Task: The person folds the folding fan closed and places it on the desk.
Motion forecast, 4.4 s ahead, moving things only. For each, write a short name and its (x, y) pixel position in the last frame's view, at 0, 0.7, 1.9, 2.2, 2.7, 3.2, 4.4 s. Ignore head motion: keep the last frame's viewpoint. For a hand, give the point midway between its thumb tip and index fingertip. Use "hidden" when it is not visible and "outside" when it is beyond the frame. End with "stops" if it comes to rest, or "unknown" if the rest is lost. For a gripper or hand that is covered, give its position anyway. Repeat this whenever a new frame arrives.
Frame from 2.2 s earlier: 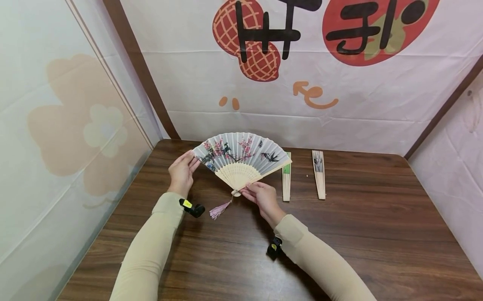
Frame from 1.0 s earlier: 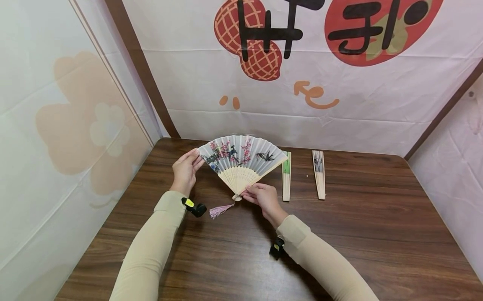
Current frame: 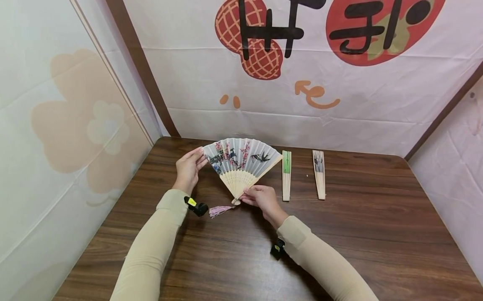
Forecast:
left hand: (193, 148) (197, 149) (202, 149) (203, 149) (202, 151) (204, 150) (206, 153)

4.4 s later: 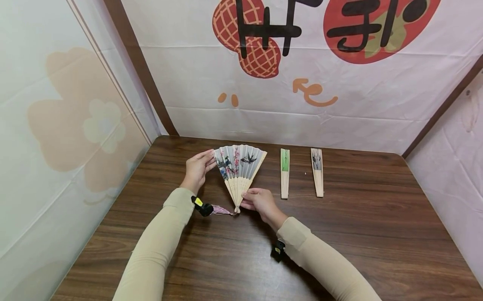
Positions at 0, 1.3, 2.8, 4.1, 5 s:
left hand: (204, 151) (209, 151) (214, 155) (217, 155) (223, 163)

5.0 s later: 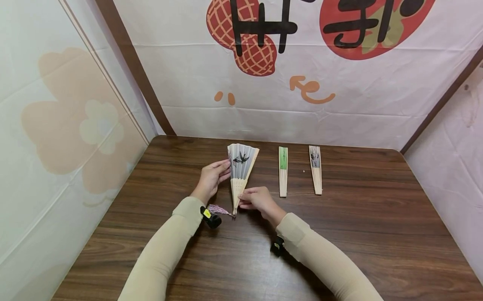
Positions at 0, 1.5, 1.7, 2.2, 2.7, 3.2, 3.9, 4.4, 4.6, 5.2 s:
left hand: (220, 162) (225, 180) (226, 180) (227, 181) (228, 181) (229, 181) (230, 181) stops
right hand: (228, 196) (230, 191) (231, 192) (231, 192) (231, 192) (232, 191) (232, 191) (233, 190) (232, 191) (235, 186)

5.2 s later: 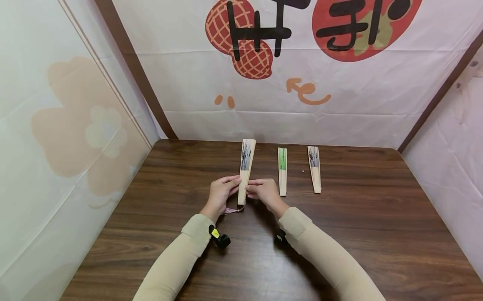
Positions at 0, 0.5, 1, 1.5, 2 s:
right hand: (236, 185) (238, 177) stops

